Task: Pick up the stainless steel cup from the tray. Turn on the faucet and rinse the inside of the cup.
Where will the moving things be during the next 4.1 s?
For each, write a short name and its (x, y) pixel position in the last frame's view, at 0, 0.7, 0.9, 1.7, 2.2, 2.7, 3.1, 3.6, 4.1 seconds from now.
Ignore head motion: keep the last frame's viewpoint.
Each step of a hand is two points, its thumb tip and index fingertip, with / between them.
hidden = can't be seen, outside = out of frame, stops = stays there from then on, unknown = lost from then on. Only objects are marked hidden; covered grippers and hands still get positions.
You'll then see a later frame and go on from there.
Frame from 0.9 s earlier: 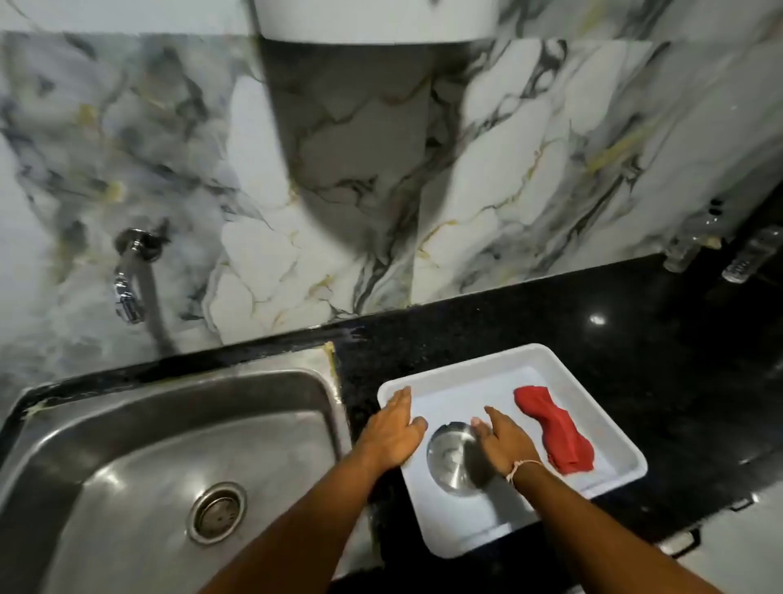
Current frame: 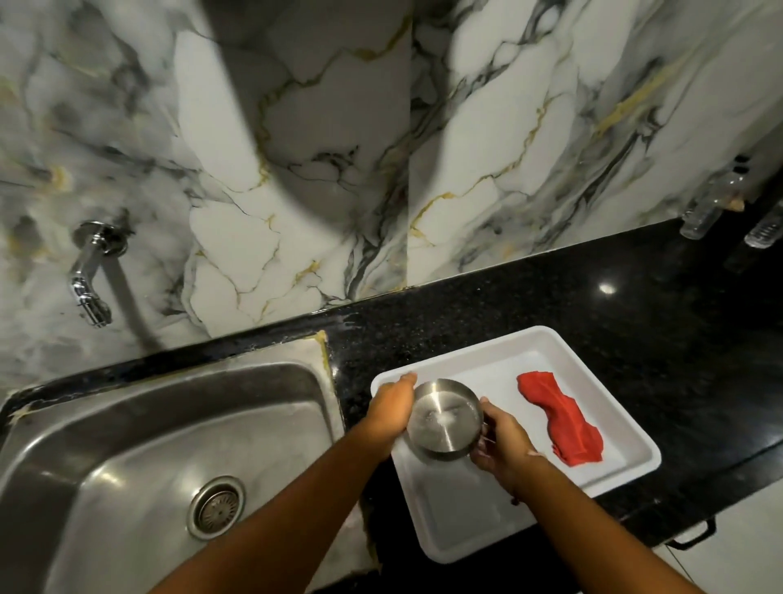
stainless steel cup: (443, 419) (242, 411) (194, 397) (133, 371) (116, 364) (155, 351) (142, 372) (133, 413) (159, 458)
left hand: (412, 371)/(416, 391) (201, 369)/(220, 369) (107, 340)/(104, 341) (106, 305)/(94, 314) (104, 306)/(109, 312) (104, 309)/(110, 311) (98, 313)/(110, 299) (118, 300)/(65, 274) (122, 299)/(78, 251)
right hand: (478, 402)/(463, 416) (273, 379)/(247, 391) (223, 366)/(201, 383) (159, 343)/(130, 365) (143, 334)/(106, 357) (178, 323)/(151, 345) (153, 335)/(137, 361) (130, 428)/(130, 390) (153, 493)/(143, 445)

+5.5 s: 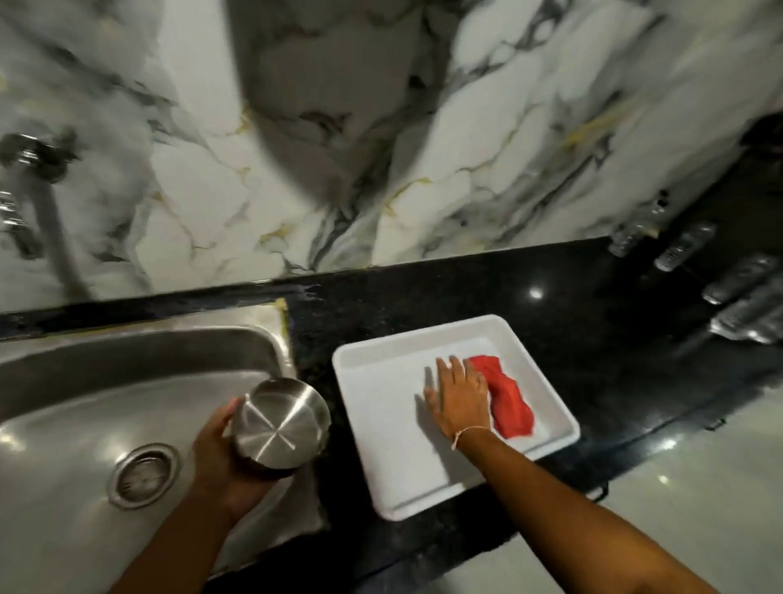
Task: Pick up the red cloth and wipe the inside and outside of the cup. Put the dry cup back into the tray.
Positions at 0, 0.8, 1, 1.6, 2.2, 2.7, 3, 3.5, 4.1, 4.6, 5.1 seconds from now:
stainless steel cup: (281, 425) (321, 426) (306, 425) (282, 442) (251, 434) (237, 387) (223, 383) (232, 409) (244, 392) (352, 412) (387, 414)
red cloth: (505, 397) (376, 435) (330, 461) (297, 424) (329, 459) (257, 454) (260, 443) (307, 414) (300, 470) (492, 380) (515, 389)
left hand: (240, 400)/(274, 395) (307, 387)/(330, 379) (300, 390)/(324, 390) (267, 399)/(299, 387) (245, 387)/(244, 377) (205, 353)/(240, 356) (173, 357)/(235, 348) (199, 379)/(233, 375) (199, 377)/(215, 375) (313, 400)/(332, 389) (354, 401)/(358, 397)
right hand: (431, 389)/(443, 362) (357, 413)/(347, 395) (312, 433)/(300, 412) (318, 451)/(292, 414) (312, 435)/(296, 411) (290, 485)/(251, 452) (276, 457)/(256, 428) (302, 384)/(291, 352) (298, 442)/(298, 410) (492, 384)/(488, 356) (464, 378)/(454, 375)

